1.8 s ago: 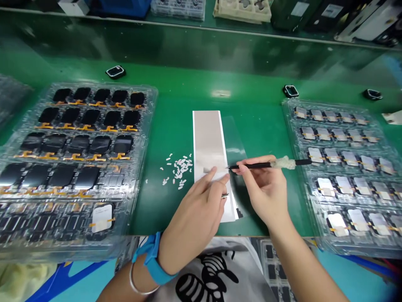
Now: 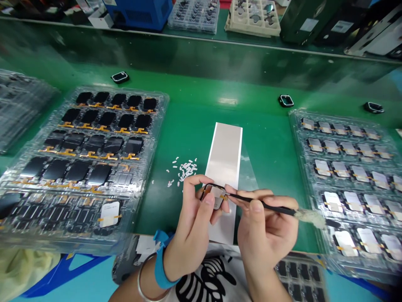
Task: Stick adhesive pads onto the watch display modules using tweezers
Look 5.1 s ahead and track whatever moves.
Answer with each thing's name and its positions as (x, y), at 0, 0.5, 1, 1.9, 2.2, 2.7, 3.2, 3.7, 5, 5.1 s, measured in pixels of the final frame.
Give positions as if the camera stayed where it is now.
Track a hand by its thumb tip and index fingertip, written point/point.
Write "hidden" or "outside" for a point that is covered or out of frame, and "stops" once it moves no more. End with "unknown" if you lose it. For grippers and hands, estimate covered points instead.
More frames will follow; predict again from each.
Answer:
black tweezers with taped grip: (283, 211) (277, 206) (279, 206) (281, 210) (322, 216) (294, 223) (292, 222) (347, 256) (294, 235) (294, 235)
watch display module with orange flex cable: (214, 195) (212, 195) (213, 194) (210, 196) (220, 202) (222, 204) (224, 205) (226, 206) (223, 193) (223, 193)
left hand: (208, 192)/(212, 187) (208, 188)/(210, 185) (209, 190)/(212, 186) (216, 187)/(209, 190) (224, 202)/(224, 201) (240, 241)/(247, 237) (242, 240)/(246, 238) (235, 206)/(244, 200) (226, 199)/(236, 167) (225, 199)/(236, 167)
right hand: (254, 198)/(266, 202) (251, 196)/(261, 199) (252, 197)/(262, 200) (253, 203)/(264, 205) (280, 208)/(293, 208) (263, 224)/(269, 219) (261, 222)/(267, 219) (291, 231)/(318, 239) (250, 211)/(272, 219) (251, 210)/(272, 219)

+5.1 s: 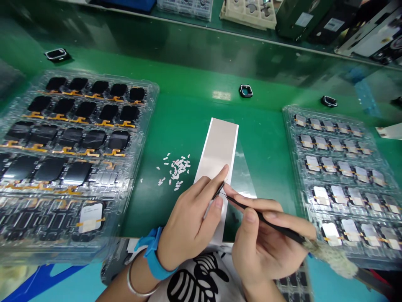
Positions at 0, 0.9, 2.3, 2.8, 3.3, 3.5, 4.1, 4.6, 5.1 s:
black tweezers with taped grip: (292, 234) (291, 237) hidden hidden (292, 186) (224, 197) (205, 212) (212, 165) (221, 170)
watch display module with orange flex cable: (217, 191) (217, 191) (47, 217) (42, 228) stops
watch display module with orange flex cable: outside outside outside outside (70, 214) (174, 185) (183, 186) stops
left hand: (220, 197)/(231, 164) (217, 197)/(231, 165) (44, 218)/(55, 206) outside (61, 219)/(79, 197) (174, 192)/(174, 192) (191, 182)/(196, 181) (182, 179)/(180, 182) (181, 181)/(183, 180)

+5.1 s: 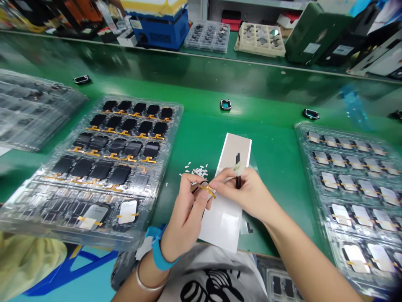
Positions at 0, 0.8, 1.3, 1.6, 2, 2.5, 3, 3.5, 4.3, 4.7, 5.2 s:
black tweezers with taped grip: (239, 179) (229, 183) (282, 188) (279, 195) (279, 195) (287, 200) (298, 221) (295, 221) (319, 226) (304, 231) (303, 231)
watch display module with orange flex cable: (202, 190) (201, 191) (232, 221) (237, 227) (239, 226) (240, 225) (231, 207) (229, 206) (228, 207) (251, 241) (252, 242)
gray adhesive pad: hidden hidden (234, 192) (234, 192) (234, 192) (237, 196) (230, 208) (228, 207) (224, 207) hidden hidden
left hand: (203, 186)/(204, 186) (208, 187)/(204, 187) (231, 225)/(237, 227) (233, 227)/(237, 231) (231, 226)/(242, 229) (234, 225)/(246, 226) (224, 197)/(224, 199) (223, 196)/(226, 200) (234, 200)/(222, 201) (250, 244)/(257, 242) (248, 242)/(253, 245)
right hand: (208, 184)/(210, 192) (210, 186)/(213, 192) (256, 187)/(259, 189) (250, 190)/(252, 192) (251, 189)/(252, 191) (256, 193)/(260, 196) (263, 207)/(273, 214) (260, 206)/(271, 214) (279, 209)/(294, 214) (272, 228)/(276, 227) (270, 230)/(274, 229)

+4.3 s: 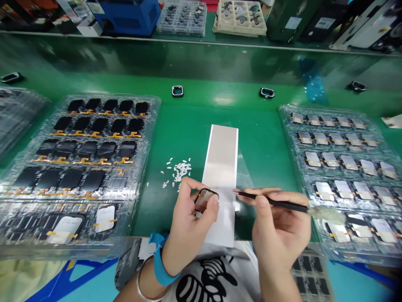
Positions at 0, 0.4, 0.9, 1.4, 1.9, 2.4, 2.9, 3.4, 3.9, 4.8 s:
black tweezers with taped grip: (296, 207) (287, 212) (286, 212) (291, 209) (307, 232) (280, 221) (277, 221) (275, 220) (274, 222) hidden
watch display module with orange flex cable: (206, 200) (233, 230) (233, 232) (225, 224) (218, 204) (212, 194) (212, 192) (211, 192) (211, 192) (106, 206)
left hand: (215, 192)/(203, 194) (235, 233)/(241, 230) (232, 231)/(238, 234) (231, 225)/(234, 226) (222, 207)/(235, 194) (214, 199)/(223, 170) (212, 197)/(222, 168) (213, 196)/(221, 168) (212, 199)/(221, 168) (98, 210)/(105, 190)
right hand: (259, 195)/(274, 198) (257, 214)/(260, 213) (255, 216)/(259, 214) (263, 210)/(267, 210) (259, 219)/(276, 225) (240, 202)/(251, 209) (237, 203)/(249, 209) (235, 202)/(248, 207) (232, 206)/(245, 209) unknown

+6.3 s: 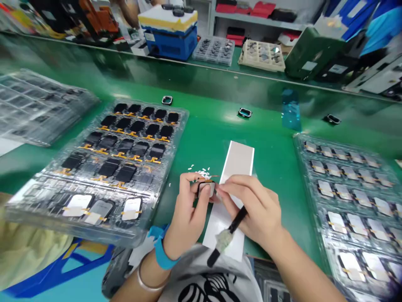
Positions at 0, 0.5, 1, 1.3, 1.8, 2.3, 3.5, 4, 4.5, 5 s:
black tweezers with taped grip: (236, 221) (231, 220) (232, 179) (241, 179) (245, 181) (243, 191) (272, 198) stops
watch display module with orange flex cable: (206, 190) (207, 193) (199, 193) (203, 194) (206, 194) (207, 194) (232, 227) (232, 224) (223, 203) (226, 193)
left hand: (208, 186)/(206, 182) (211, 192)/(215, 189) (202, 185)/(204, 188) (204, 187)/(202, 189) (209, 191)/(209, 191) (211, 190)/(208, 189) (230, 227)/(237, 222) (231, 226)/(238, 224) (228, 207)/(232, 203) (230, 194)/(229, 197)
right hand: (223, 192)/(221, 189) (223, 192)/(215, 185) (216, 177)/(215, 180) (213, 180)/(213, 185) (215, 187)/(214, 194) (214, 188)/(215, 195) (249, 191)/(252, 194) (251, 192)/(251, 196) (253, 194)/(255, 195) (253, 195)/(257, 198)

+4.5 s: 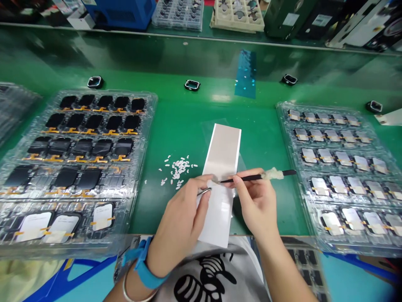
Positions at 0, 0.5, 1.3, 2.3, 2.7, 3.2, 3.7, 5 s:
black tweezers with taped grip: (256, 177) (256, 178) (252, 180) (252, 188) (275, 189) (273, 187) (260, 190) (265, 196)
watch display module with orange flex cable: (203, 191) (207, 180) (207, 180) (206, 192) (199, 189) (206, 194) (204, 196) (195, 195)
gray adhesive pad: (215, 180) (215, 183) (215, 182) (217, 195) (222, 197) (217, 184) (207, 197) (197, 196)
left hand: (209, 194)/(213, 190) (211, 180)/(210, 184) (210, 180)/(210, 184) (208, 194)/(207, 197) (206, 186)/(207, 185) (211, 187)/(209, 183) (202, 188)/(205, 191) (198, 185)/(194, 189)
right hand: (235, 176)/(237, 176) (235, 177)/(239, 179) (228, 181)/(231, 182) (230, 192)/(233, 194) (250, 188)/(257, 190) (249, 181)/(256, 183) (234, 187)/(241, 191) (242, 195)/(250, 195)

